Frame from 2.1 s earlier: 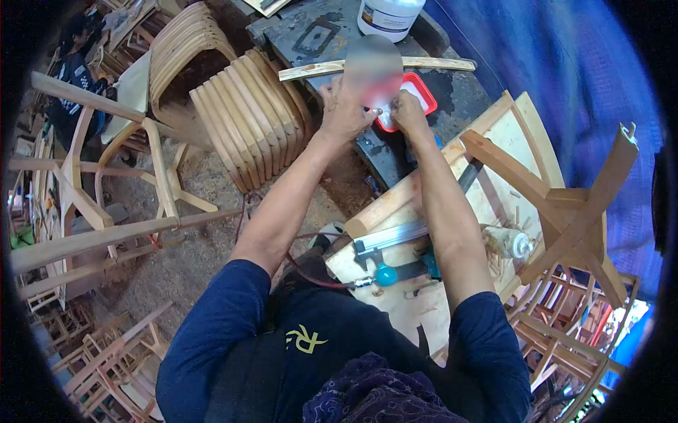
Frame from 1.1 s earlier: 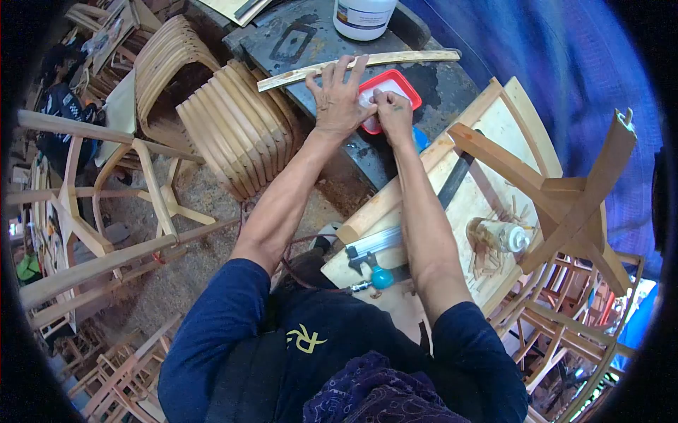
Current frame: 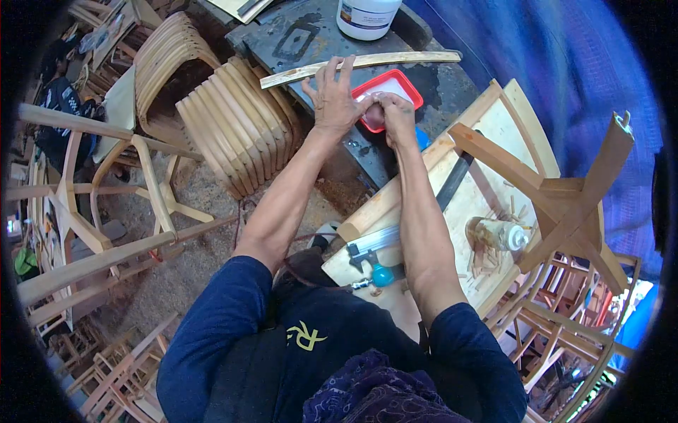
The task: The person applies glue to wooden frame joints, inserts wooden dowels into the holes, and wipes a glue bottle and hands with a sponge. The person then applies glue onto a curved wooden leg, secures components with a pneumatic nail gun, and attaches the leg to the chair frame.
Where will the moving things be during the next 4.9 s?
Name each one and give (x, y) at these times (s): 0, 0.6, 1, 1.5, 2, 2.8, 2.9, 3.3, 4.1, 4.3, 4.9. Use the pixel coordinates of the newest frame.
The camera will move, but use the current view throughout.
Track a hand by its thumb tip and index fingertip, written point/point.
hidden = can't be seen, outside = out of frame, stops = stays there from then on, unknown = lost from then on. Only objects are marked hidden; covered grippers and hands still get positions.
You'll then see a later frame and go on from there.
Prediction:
left hand: (372, 98)/(354, 57) (380, 102)/(369, 55) (372, 109)/(369, 63) (370, 104)/(357, 63) (373, 95)/(370, 55) (341, 59)/(361, 78) (350, 60)/(371, 78) (355, 72)/(388, 85) (373, 96)/(392, 104) (376, 90)/(375, 94) (382, 90)/(391, 65)
right hand: (378, 95)/(369, 99) (378, 105)/(374, 106) (377, 101)/(377, 99) (374, 90)/(373, 100) (376, 90)/(372, 103) (382, 88)/(380, 89) (382, 82)/(375, 81) (366, 83)/(372, 80) (396, 93)/(381, 99) (376, 104)/(375, 100) (378, 95)/(377, 96)

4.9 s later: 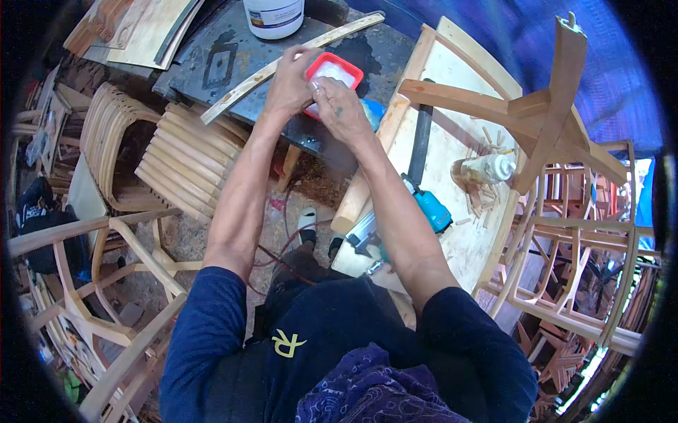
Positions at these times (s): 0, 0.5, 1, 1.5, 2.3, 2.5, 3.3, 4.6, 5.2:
left hand: (318, 79)/(317, 52) (296, 72)/(304, 63) (276, 49)/(334, 79) (288, 63)/(307, 56) (309, 82)/(311, 77) (319, 90)/(316, 82) (328, 75)/(329, 72) (410, 172)/(413, 160) (423, 260)/(427, 255)
right hand: (315, 87)/(316, 88) (328, 83)/(327, 84) (307, 79)/(311, 80) (304, 74)/(308, 60) (319, 79)/(322, 79) (319, 74)/(326, 80) (316, 87)/(310, 62) (498, 289)/(503, 274) (456, 315)/(459, 310)

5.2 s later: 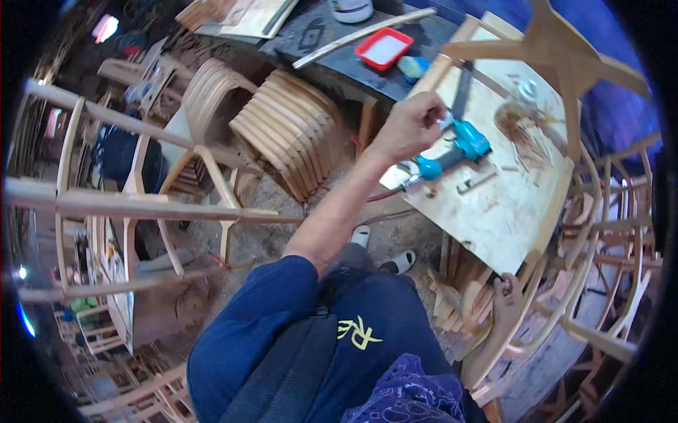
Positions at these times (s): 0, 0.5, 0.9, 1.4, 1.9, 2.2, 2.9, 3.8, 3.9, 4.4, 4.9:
curved wooden chair leg with dowel hole: (505, 306) (505, 306) (505, 306) (505, 306) (505, 306) (513, 300) (548, 321) (539, 226) (531, 218) (439, 168) (367, 143)
left hand: (438, 124)/(439, 116) (298, 211)/(298, 210) (295, 234)/(297, 236) (334, 224)/(334, 221) (356, 218)/(354, 214) (374, 241)/(371, 233) (481, 261)/(482, 248) (479, 238)/(497, 214) (473, 239)/(502, 208) (404, 203)/(422, 165) (363, 187)/(366, 148)
right hand: (500, 278)/(504, 273) (437, 219)/(441, 209) (446, 212)/(453, 204) (527, 246)/(530, 238) (514, 322)/(518, 324) (488, 317)/(496, 318) (518, 333)/(529, 330) (526, 276)/(545, 263) (530, 263)/(550, 245) (480, 174)/(474, 136) (500, 122)/(515, 115)

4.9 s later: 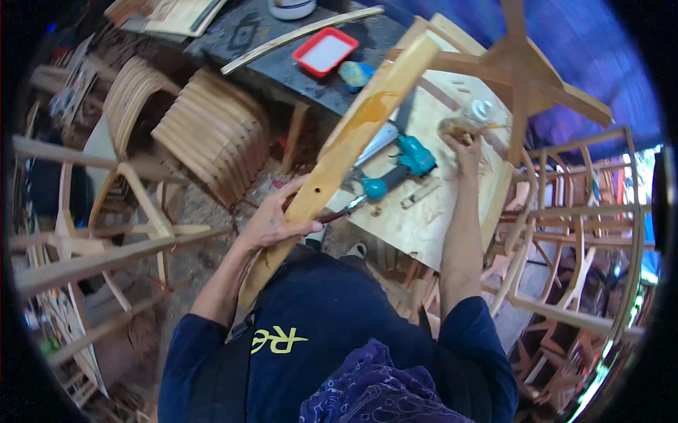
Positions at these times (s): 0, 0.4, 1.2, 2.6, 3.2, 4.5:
clear glue squeeze bottle with white nozzle: (466, 121) (475, 127) (464, 200) (459, 162) (463, 175) (273, 101)
curved wooden chair leg with dowel hole: (322, 183) (319, 183) (402, 212) (333, 169) (386, 131) (366, 126)
left hand: (320, 231)/(316, 182) (319, 223)/(319, 174) (389, 235)/(394, 172) (327, 205)/(312, 154) (380, 145)/(375, 123) (268, 122)/(272, 93)
right hand: (448, 136)/(463, 127) (463, 133)/(468, 126) (445, 218)/(480, 200) (441, 176)/(470, 165) (450, 206)/(474, 191) (348, 88)/(355, 62)

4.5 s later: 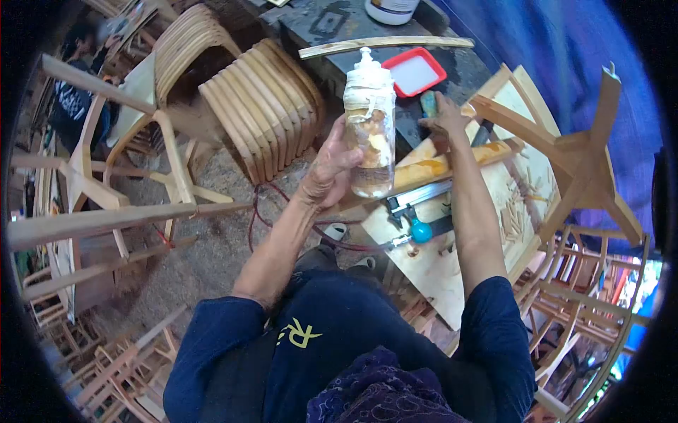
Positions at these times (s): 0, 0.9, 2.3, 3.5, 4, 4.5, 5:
clear glue squeeze bottle with white nozzle: (370, 127) (381, 203) (404, 247) (428, 239) (406, 209) (395, 160) (356, 111)
blue and yellow-green sponge: (430, 105) (403, 190) (462, 236) (486, 259) (445, 242) (459, 176) (433, 167)
left hand: (362, 152)/(365, 111) (366, 205)/(383, 183) (372, 255)/(417, 222) (402, 241)/(444, 220) (378, 202)/(413, 180) (385, 168)/(397, 142) (345, 117)/(356, 99)
right hand: (424, 119)/(439, 94) (405, 226)/(413, 204) (468, 273)/(471, 237) (496, 284)/(496, 252) (469, 252)/(456, 229) (485, 199)/(478, 155) (429, 170)/(433, 143)

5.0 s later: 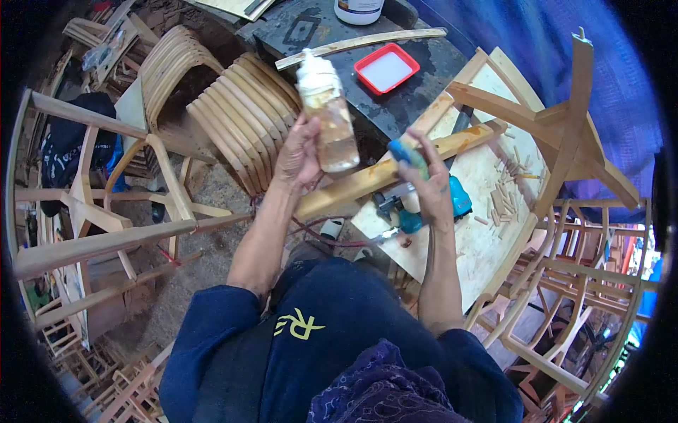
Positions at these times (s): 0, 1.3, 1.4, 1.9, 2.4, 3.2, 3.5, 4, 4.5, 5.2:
clear glue squeeze bottle with white nozzle: (327, 114) (258, 124) (256, 125) (280, 118) (367, 113) (483, 212) (498, 228) (495, 261) (513, 281) (496, 295)
curved wooden chair leg with dowel hole: (383, 172) (383, 172) (383, 172) (383, 172) (383, 172) (383, 172) (383, 172) (432, 154) (458, 248) (446, 283)
blue and yellow-green sponge: (409, 158) (391, 58) (391, 59) (412, 73) (407, 102) stops
left hand: (316, 122)/(327, 103) (247, 141)/(257, 114) (247, 142)/(256, 115) (274, 134)/(279, 105) (371, 134)/(365, 90) (490, 237)/(479, 190) (476, 252)/(479, 201) (369, 203)/(369, 181) (388, 311)/(390, 282) (389, 314)/(387, 294)
right hand: (403, 161)/(406, 134) (382, 49)/(388, 60) (382, 47)/(388, 58) (399, 72)/(413, 68) (420, 142)/(431, 116) (463, 266)/(473, 235) (506, 273)/(509, 247) (518, 288)/(513, 265) (523, 296)/(529, 278) (504, 305)/(516, 292)

